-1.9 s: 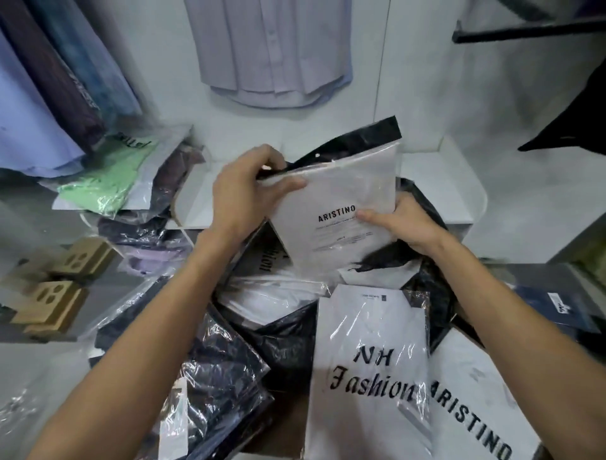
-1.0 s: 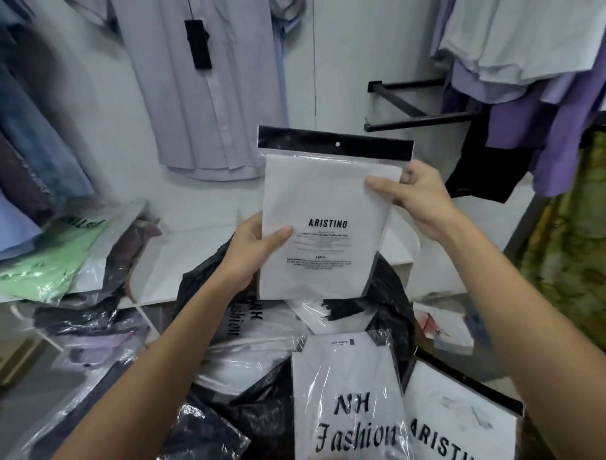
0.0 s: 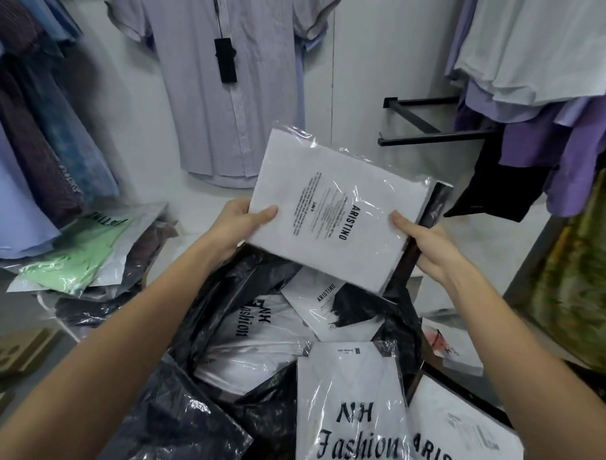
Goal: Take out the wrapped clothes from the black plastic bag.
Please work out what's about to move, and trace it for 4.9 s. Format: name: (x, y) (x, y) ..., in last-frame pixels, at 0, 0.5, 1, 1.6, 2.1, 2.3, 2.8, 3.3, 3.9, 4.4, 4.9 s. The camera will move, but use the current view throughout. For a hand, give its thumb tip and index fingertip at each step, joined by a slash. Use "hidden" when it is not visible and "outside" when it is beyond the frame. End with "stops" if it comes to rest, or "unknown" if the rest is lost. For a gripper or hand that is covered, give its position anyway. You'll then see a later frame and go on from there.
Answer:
white Aristino garment packet: (343, 214) (346, 232) (328, 228) (305, 234) (312, 223) (339, 260) (409, 326) outside (456, 436) (441, 411) (441, 411)
large black plastic bag: (289, 332) (289, 332) (289, 332) (289, 332) (289, 332) (289, 332) (289, 332) (289, 332) (289, 332) (358, 306) (349, 288)
left hand: (275, 211)/(277, 209) (275, 232)/(272, 242) (250, 237)/(262, 234) (260, 217)/(271, 204) (248, 234)/(244, 209) (276, 270)/(288, 259) (374, 310)/(369, 300) (435, 445)/(437, 400) (407, 425)/(405, 392) (407, 376)/(414, 367) (364, 288)/(362, 271)
right hand: (391, 217)/(389, 211) (397, 211)/(401, 209) (412, 203)/(386, 224) (356, 261)/(371, 237) (369, 225)/(372, 222) (371, 222)/(384, 208) (429, 326)/(438, 317) outside (486, 436)/(495, 421) (421, 345)/(425, 332) (378, 305)/(380, 301)

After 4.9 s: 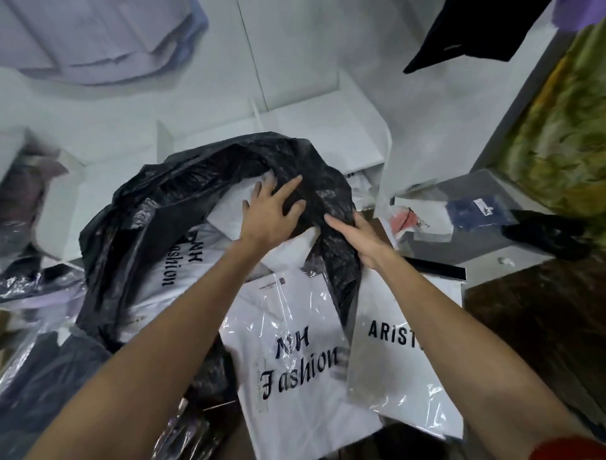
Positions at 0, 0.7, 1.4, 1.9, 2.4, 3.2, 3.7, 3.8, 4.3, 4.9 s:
white Aristino garment packet: (256, 220) (256, 220) (240, 235) (225, 242) (119, 203) (78, 103) (51, 138) (28, 159) (88, 119) (59, 66)
large black plastic bag: (223, 247) (215, 245) (192, 245) (188, 265) stops
left hand: (301, 202)/(297, 179) (234, 163)/(244, 148) (215, 222)/(219, 228) (214, 244)/(208, 240) (75, 152)/(67, 140) (92, 139)/(83, 119) (160, 179)/(165, 168) (164, 185)/(165, 172) (220, 195)/(198, 153) (158, 145)/(78, 92)
right hand: (321, 220)/(329, 209) (307, 219)/(326, 201) (210, 208)/(193, 177) (209, 244)/(184, 214) (158, 174)/(153, 130) (178, 119)/(217, 74) (56, 167)/(140, 74) (1, 124)/(85, 13) (173, 54)/(175, 34) outside

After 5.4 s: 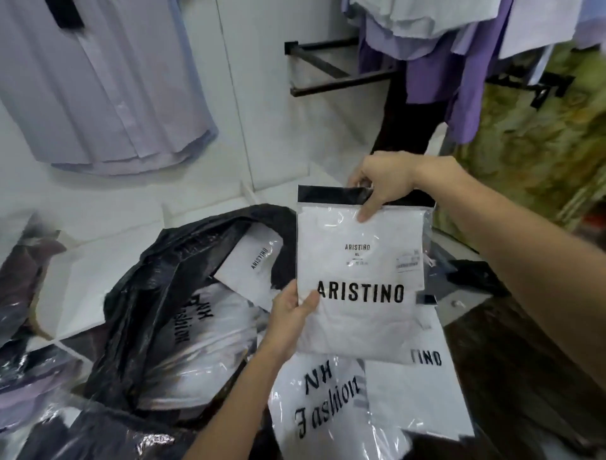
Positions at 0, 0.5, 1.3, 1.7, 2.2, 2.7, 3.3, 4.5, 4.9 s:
white Aristino garment packet: (360, 275) (416, 351) (399, 344) (399, 344) (399, 344) (399, 344) (399, 344) (399, 344) hidden
white Aristino garment packet: (254, 264) (254, 264) (261, 266) (255, 272) (254, 276) (231, 236) (218, 190) (362, 270) (411, 364)
left hand: (318, 295)/(316, 281) (381, 365)/(378, 358) (240, 291)/(242, 289) (237, 276)/(237, 276) (241, 295)/(237, 286) (203, 242)/(193, 231) (234, 223)/(231, 201) (328, 271)/(328, 267) (378, 348)/(370, 345)
right hand: (358, 224)/(356, 205) (404, 292)/(401, 290) (267, 274)/(255, 259) (256, 275)/(242, 253) (253, 269)/(223, 242) (228, 194)/(239, 182) (183, 146)/(215, 156) (385, 232)/(388, 224) (422, 342)/(437, 336)

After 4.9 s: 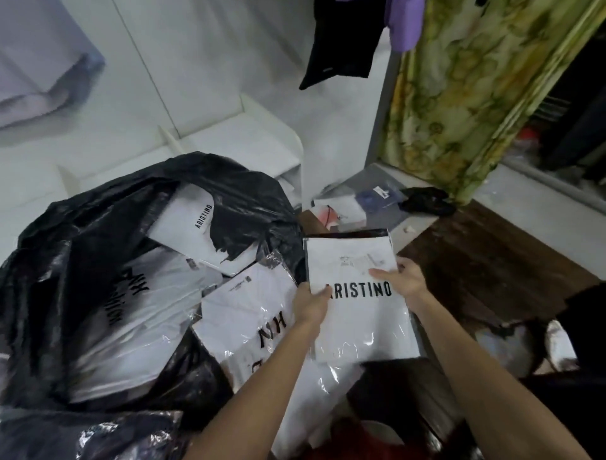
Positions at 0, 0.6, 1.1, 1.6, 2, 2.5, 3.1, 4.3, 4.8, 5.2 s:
white Aristino garment packet: (359, 298) (353, 289) (352, 289) (349, 285) stops
wrapped white NH Fashion shirt with black tag: (137, 313) (137, 313) (137, 313) (137, 313) (126, 314) (123, 320) (147, 253) (254, 314) (275, 344) (280, 354)
wrapped white NH Fashion shirt with grey stripes: hidden hidden hidden hidden hidden hidden (90, 342) (90, 342) (90, 342) (105, 321)
left hand: (329, 288)/(321, 286) (317, 289)/(300, 261) (322, 283)/(306, 262) (183, 284)/(188, 261) (178, 293)/(169, 291) (163, 295)/(157, 300) (134, 248)/(107, 224) (205, 313)/(195, 307) (223, 342)/(197, 361) (181, 317)/(172, 291)
right hand: (369, 275)/(383, 267) (361, 275)/(370, 261) (355, 276)/(386, 261) (215, 269)/(211, 248) (177, 285)/(181, 270) (177, 260)/(184, 272) (173, 224)/(161, 226) (273, 278)/(280, 274) (279, 310)/(279, 270) (204, 300)/(197, 280)

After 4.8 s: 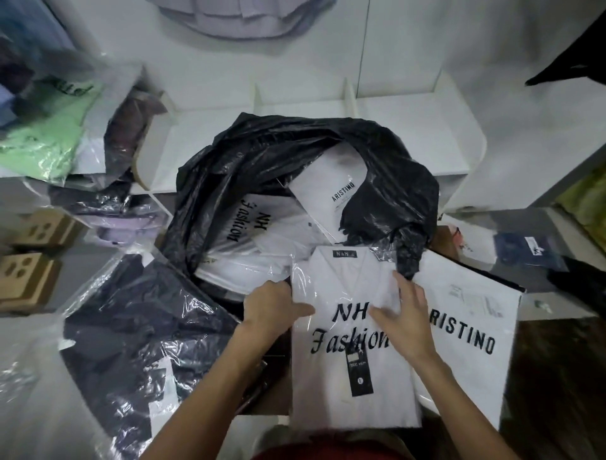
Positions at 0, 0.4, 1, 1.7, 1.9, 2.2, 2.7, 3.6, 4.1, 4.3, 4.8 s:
wrapped white NH Fashion shirt with grey stripes: (256, 237) (246, 235) (253, 250) (287, 201) (322, 192) (341, 173) (355, 344) (348, 358) stops
wrapped white NH Fashion shirt with tilted black tag: hidden hidden hidden (234, 267) (234, 267) (234, 267) (234, 267) (252, 246) (268, 209) (284, 203) (335, 212)
left hand: (311, 304)/(285, 305) (286, 259)/(289, 233) (288, 212)/(278, 218) (288, 152)/(283, 120) (283, 148)/(279, 135) (291, 132)/(280, 131) (316, 298)/(307, 271) (285, 246)/(294, 235) (262, 158)/(281, 149) (281, 131)/(309, 130) (300, 207)/(297, 188)
right hand: (371, 309)/(391, 272) (314, 259)/(315, 238) (304, 199)/(300, 214) (339, 152)/(350, 91) (387, 93)/(424, 54) (393, 183)/(404, 166) (380, 318)/(397, 300) (311, 274)/(314, 246) (263, 260)/(300, 196) (246, 229)/(295, 172) (382, 177)/(382, 171)

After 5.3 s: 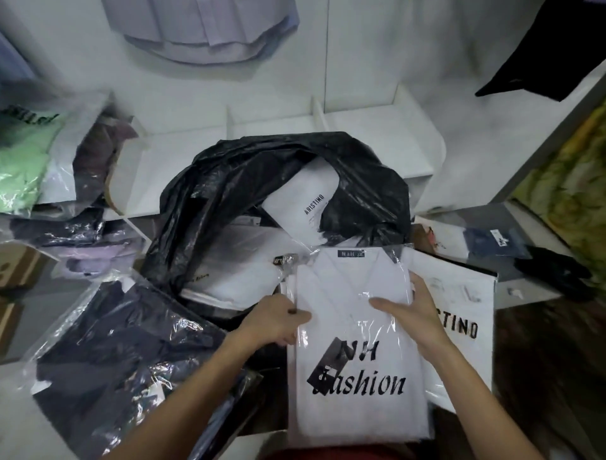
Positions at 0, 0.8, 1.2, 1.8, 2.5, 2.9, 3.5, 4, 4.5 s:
wrapped white NH Fashion shirt with tilted black tag: (356, 346) (352, 361) (352, 361) (352, 361) (352, 361) (352, 361) hidden hidden hidden
wrapped white shirt with yellow label: (241, 266) (241, 266) (241, 259) (263, 239) (283, 190) (315, 208) (346, 360) stops
wrapped white NH Fashion shirt: hidden hidden hidden (235, 278) (235, 278) (235, 278) (235, 278) (235, 278) (252, 241)
left hand: (312, 313)/(301, 329) (256, 315)/(284, 278) (255, 311)/(282, 279) (249, 216)/(245, 233) (267, 200)/(278, 182) (260, 184)/(262, 178) (303, 328)/(296, 311) (260, 305)/(274, 274) (257, 227)/(254, 235)
right hand: (371, 302)/(395, 271) (321, 292)/(326, 257) (299, 252)/(306, 246) (302, 240)/(305, 236) (281, 175)/(295, 156) (378, 141)/(370, 137) (385, 318)/(398, 328) (387, 303)/(407, 287) (332, 290)/(334, 268)

